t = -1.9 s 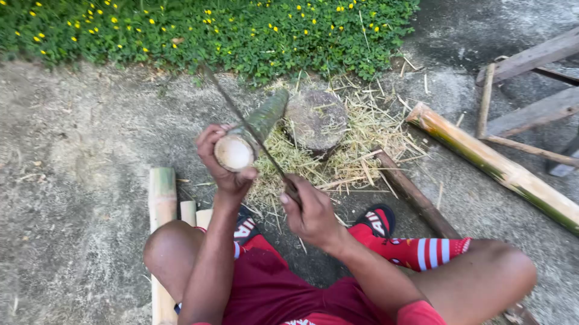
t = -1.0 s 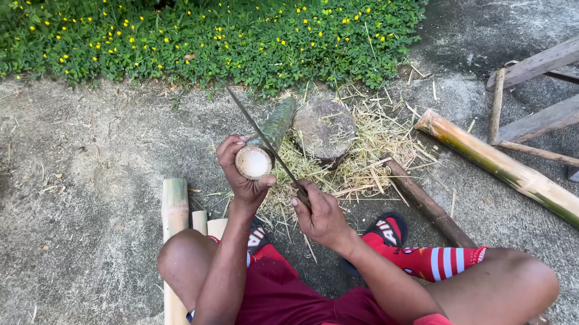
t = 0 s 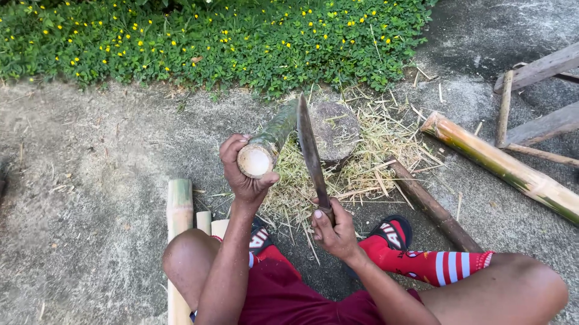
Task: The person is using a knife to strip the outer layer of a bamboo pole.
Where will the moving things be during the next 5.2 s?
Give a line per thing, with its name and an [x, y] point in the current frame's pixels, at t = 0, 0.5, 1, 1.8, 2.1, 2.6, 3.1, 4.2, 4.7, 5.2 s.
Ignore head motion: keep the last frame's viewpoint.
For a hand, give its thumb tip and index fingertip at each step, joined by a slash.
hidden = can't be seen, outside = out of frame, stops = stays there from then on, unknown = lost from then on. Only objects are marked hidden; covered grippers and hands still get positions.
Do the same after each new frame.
long machete knife: [312, 160] [308, 168] [314, 170] [313, 167] [302, 173] [279, 151] [286, 150] [298, 168] [295, 143] [297, 151]
right hand: [317, 212]/[312, 203] [315, 219]/[311, 211] [320, 218]/[316, 207] [322, 216]/[318, 208] [316, 220]/[315, 210] [299, 201]/[303, 187] [305, 198]/[307, 184] [308, 201]/[315, 189] [312, 186]/[316, 171] [312, 197]/[316, 185]

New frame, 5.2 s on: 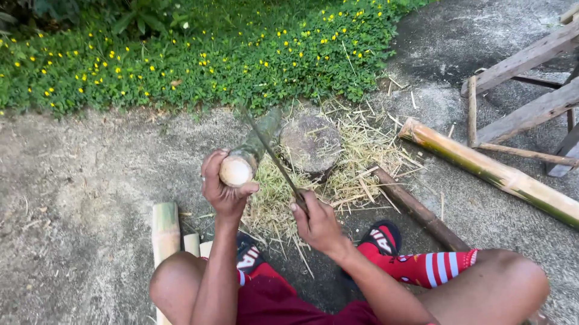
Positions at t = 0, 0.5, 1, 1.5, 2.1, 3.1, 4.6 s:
green bamboo pole: [253, 145] [256, 146] [254, 143] [252, 142] [250, 137] [251, 131] [252, 139]
long machete knife: [276, 161] [278, 185] [251, 161] [272, 159] [279, 153] [262, 146] [266, 167]
left hand: [260, 188]/[223, 153] [263, 191]/[225, 155] [261, 191]/[226, 154] [259, 189]/[224, 155] [257, 183]/[222, 153] [256, 170]/[222, 141] [250, 175]/[218, 149]
right hand: [295, 205]/[297, 193] [296, 224]/[298, 214] [282, 202]/[286, 193] [293, 206]/[297, 192] [291, 190]/[292, 190] [287, 192]/[288, 179] [284, 199]/[288, 186]

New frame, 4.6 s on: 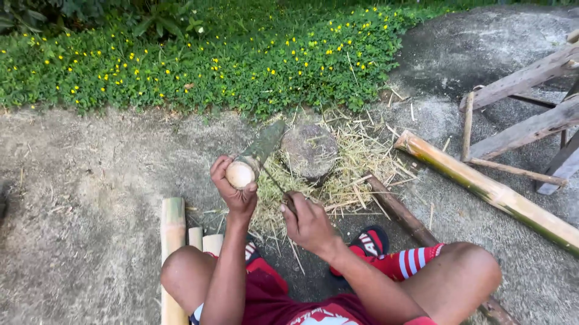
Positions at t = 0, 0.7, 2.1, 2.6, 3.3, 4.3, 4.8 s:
long machete knife: [270, 176] [260, 161] [268, 162] [280, 181] [261, 161] [283, 180] [254, 162]
right hand: [284, 206]/[289, 195] [283, 203]/[286, 193] [286, 208]/[291, 197] [289, 204]/[292, 193] [279, 209]/[281, 200] [292, 223]/[292, 214] [279, 204]/[283, 196]

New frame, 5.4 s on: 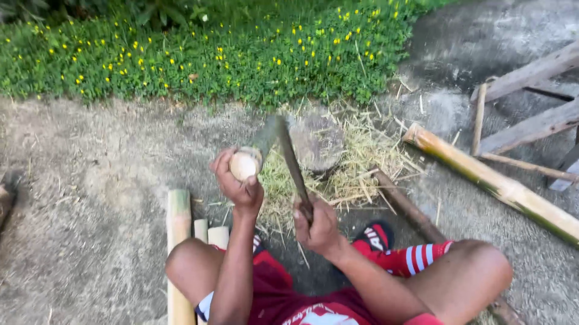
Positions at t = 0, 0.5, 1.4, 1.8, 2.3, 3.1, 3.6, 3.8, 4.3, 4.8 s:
long machete knife: [293, 167] [267, 166] [301, 181] [266, 162] [269, 169] [275, 170] [262, 170] [293, 183] [271, 166] [254, 170]
left hand: [255, 179]/[231, 154] [256, 181]/[233, 157] [258, 178]/[234, 153] [257, 177]/[233, 153] [254, 177]/[232, 154] [250, 189]/[230, 160] [252, 188]/[232, 161] [253, 187]/[231, 161] [215, 170]/[211, 153] [225, 174]/[223, 166]
right hand: [297, 211]/[300, 205] [284, 198]/[290, 192] [296, 207]/[294, 197] [286, 198]/[290, 192] [288, 209]/[292, 196] [292, 211]/[294, 201] [287, 206]/[290, 197] [297, 214]/[302, 202] [289, 212]/[292, 207] [279, 207]/[283, 198]

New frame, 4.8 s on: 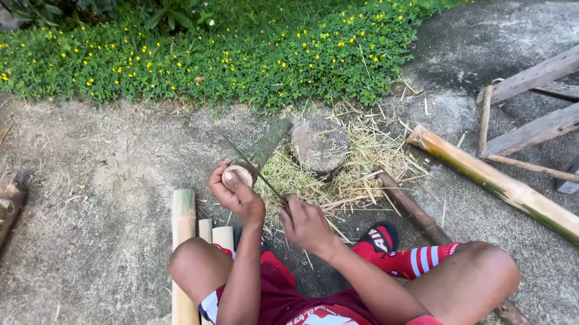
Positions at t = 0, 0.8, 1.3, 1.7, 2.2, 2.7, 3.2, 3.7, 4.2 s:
long machete knife: [257, 172] [266, 179] [264, 167] [264, 172] [283, 169] [290, 187] [270, 173] [275, 165] [307, 196]
left hand: [228, 176]/[226, 168] [234, 173]/[231, 165] [235, 173]/[233, 164] [239, 171]/[236, 162] [235, 170]/[234, 162] [239, 173]/[237, 166] stops
right hand: [281, 209]/[285, 200] [285, 212]/[289, 202] [287, 210]/[290, 203] [290, 213]/[292, 203] [296, 214]/[298, 203] [292, 209]/[296, 197] [291, 208]/[294, 198] [291, 211]/[296, 199] [302, 219]/[304, 219]

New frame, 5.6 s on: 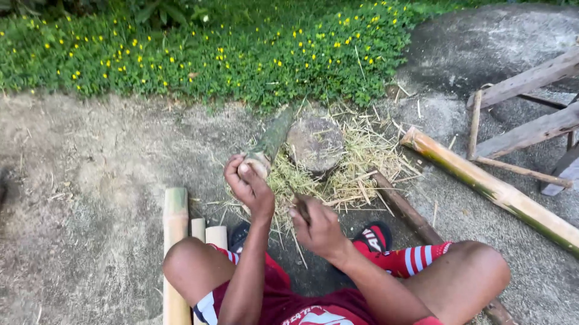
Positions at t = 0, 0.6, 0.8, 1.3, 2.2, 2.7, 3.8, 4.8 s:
green bamboo pole: [270, 143] [269, 147] [269, 147] [270, 152] [271, 147] [275, 150] [277, 152] [277, 143]
long machete knife: [291, 189] [285, 165] [283, 164] [275, 173] [276, 157] [277, 165] [286, 182] [282, 159]
left hand: [245, 173]/[243, 164] [242, 174]/[239, 165] [241, 176]/[239, 167] [243, 175]/[241, 167] [240, 161]/[236, 158] [251, 164]/[245, 165] [253, 167]/[246, 158] [259, 166]/[252, 157]
right hand: [294, 210]/[297, 198] [300, 206]/[304, 204] [297, 210]/[300, 202] [295, 211]/[298, 201] [292, 204]/[293, 195] [291, 207]/[293, 199] [299, 208]/[301, 204] [302, 199]/[303, 198]

